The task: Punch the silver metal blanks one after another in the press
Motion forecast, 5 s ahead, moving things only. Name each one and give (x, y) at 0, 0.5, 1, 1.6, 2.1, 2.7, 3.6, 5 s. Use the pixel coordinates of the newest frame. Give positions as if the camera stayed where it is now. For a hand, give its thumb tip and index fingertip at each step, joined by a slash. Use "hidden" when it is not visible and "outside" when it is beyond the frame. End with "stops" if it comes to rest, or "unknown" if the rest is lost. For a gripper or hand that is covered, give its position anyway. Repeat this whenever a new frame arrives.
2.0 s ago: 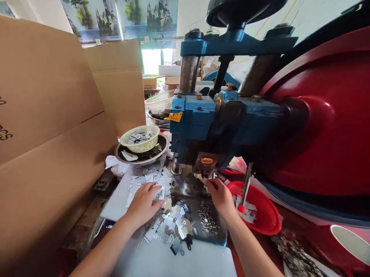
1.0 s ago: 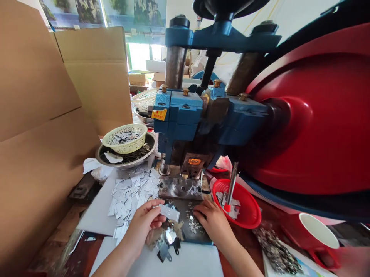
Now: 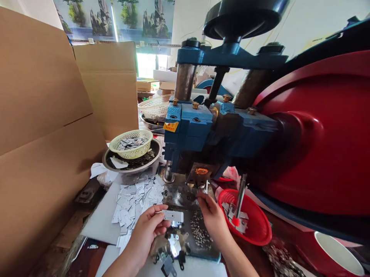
silver rectangular metal blank: (172, 216) (180, 223) (180, 227) (180, 226) (185, 188) (187, 190) (187, 191) (183, 191)
left hand: (164, 212)/(166, 207) (170, 220)/(173, 214) (171, 228)/(173, 213) (174, 226)/(177, 216) (182, 188)/(184, 184) (178, 189)/(181, 183) (175, 226)/(174, 223) (174, 202)/(176, 199)
right hand: (198, 197)/(195, 197) (193, 222)/(184, 217) (192, 235)/(184, 225) (189, 233)/(183, 226) (191, 188)/(190, 187) (196, 192)/(195, 191) (208, 217)/(204, 215) (189, 197)/(186, 192)

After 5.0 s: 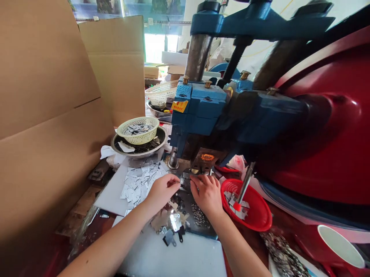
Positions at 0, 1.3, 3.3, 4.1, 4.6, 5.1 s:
left hand: (178, 184)/(180, 182) (175, 172)/(176, 167) (155, 184)/(157, 181) (158, 187)/(160, 186) (160, 197)/(160, 193) (161, 198)/(161, 199)
right hand: (193, 181)/(190, 177) (216, 191)/(210, 186) unknown

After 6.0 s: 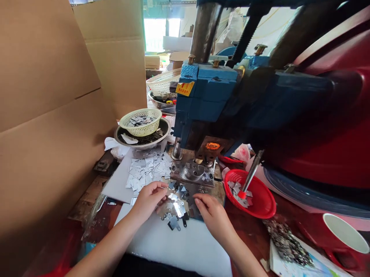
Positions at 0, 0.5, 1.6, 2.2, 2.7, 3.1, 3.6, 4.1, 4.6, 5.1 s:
silver rectangular metal blank: (172, 196) (175, 199) (185, 194) (196, 167) (196, 163) (196, 164) (194, 167) stops
left hand: (168, 190)/(168, 187) (171, 198)/(175, 194) (186, 193)/(184, 186) (192, 170)/(196, 169) (192, 163)/(196, 161) (189, 162)/(194, 159) (178, 196)/(181, 197) (174, 192)/(179, 190) (177, 189)/(180, 185) (184, 167)/(186, 165)
right hand: (198, 198)/(192, 198) (180, 203)/(179, 210) (194, 198)/(190, 197) (203, 172)/(200, 171) (200, 165)/(199, 164) (203, 165)/(201, 164) (214, 190)/(210, 189) (212, 186)/(209, 181) (213, 184)/(210, 183) (197, 168)/(195, 166)

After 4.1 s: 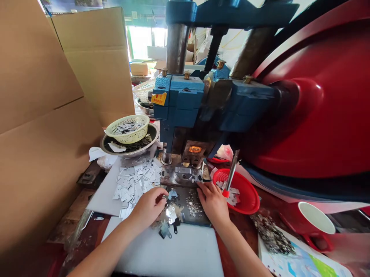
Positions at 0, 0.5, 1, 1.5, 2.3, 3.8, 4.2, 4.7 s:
left hand: (163, 199)/(168, 196) (166, 195)/(169, 190) (173, 172)/(174, 170) (179, 168)/(181, 167) (178, 167)/(179, 167) (153, 180)/(156, 178) (145, 195)/(148, 190) (152, 192)/(152, 192)
right hand: (201, 188)/(198, 184) (201, 186)/(198, 186) (185, 172)/(183, 170) (188, 176)/(185, 169) (188, 177)/(186, 169) (229, 192)/(220, 184) (192, 171)/(192, 168) (228, 190)/(227, 189)

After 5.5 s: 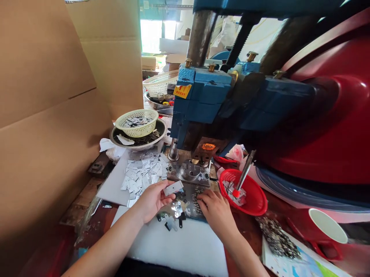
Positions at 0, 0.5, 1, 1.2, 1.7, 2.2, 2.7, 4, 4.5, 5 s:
silver rectangular metal blank: (173, 188) (175, 188) (176, 191) (176, 189) (180, 180) (185, 177) (193, 164) (191, 167) (191, 167) (188, 166)
left hand: (167, 182)/(174, 182) (167, 180)/(175, 183) (175, 196)/(177, 184) (173, 195)/(176, 182) (176, 183)/(180, 174) (181, 177)/(186, 171) (188, 165)/(192, 158) (174, 193)/(175, 189) stops
right hand: (201, 197)/(198, 198) (198, 198)/(196, 198) (200, 186)/(197, 188) (198, 170)/(196, 172) (197, 165)/(199, 168) (199, 171)/(192, 166) (198, 166)/(197, 165) (207, 187)/(202, 182) (207, 183)/(203, 184) (193, 166)/(192, 167)

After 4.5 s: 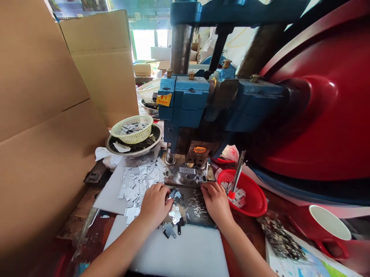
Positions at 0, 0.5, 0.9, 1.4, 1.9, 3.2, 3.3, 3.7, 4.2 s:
left hand: (172, 197)/(171, 194) (173, 197)/(173, 194) (174, 179)/(178, 180) (177, 171)/(180, 167) (178, 168)/(181, 167) (182, 168)/(186, 165) (182, 167)/(184, 163) (169, 172)/(171, 167) (159, 202)/(163, 193)
right hand: (203, 186)/(200, 187) (189, 169)/(188, 170) (189, 174)/(188, 169) (194, 180)/(190, 178) (188, 174)/(186, 171) (187, 177)/(187, 170) (194, 178)/(193, 170) (243, 201)/(224, 195) (223, 190)/(215, 187)

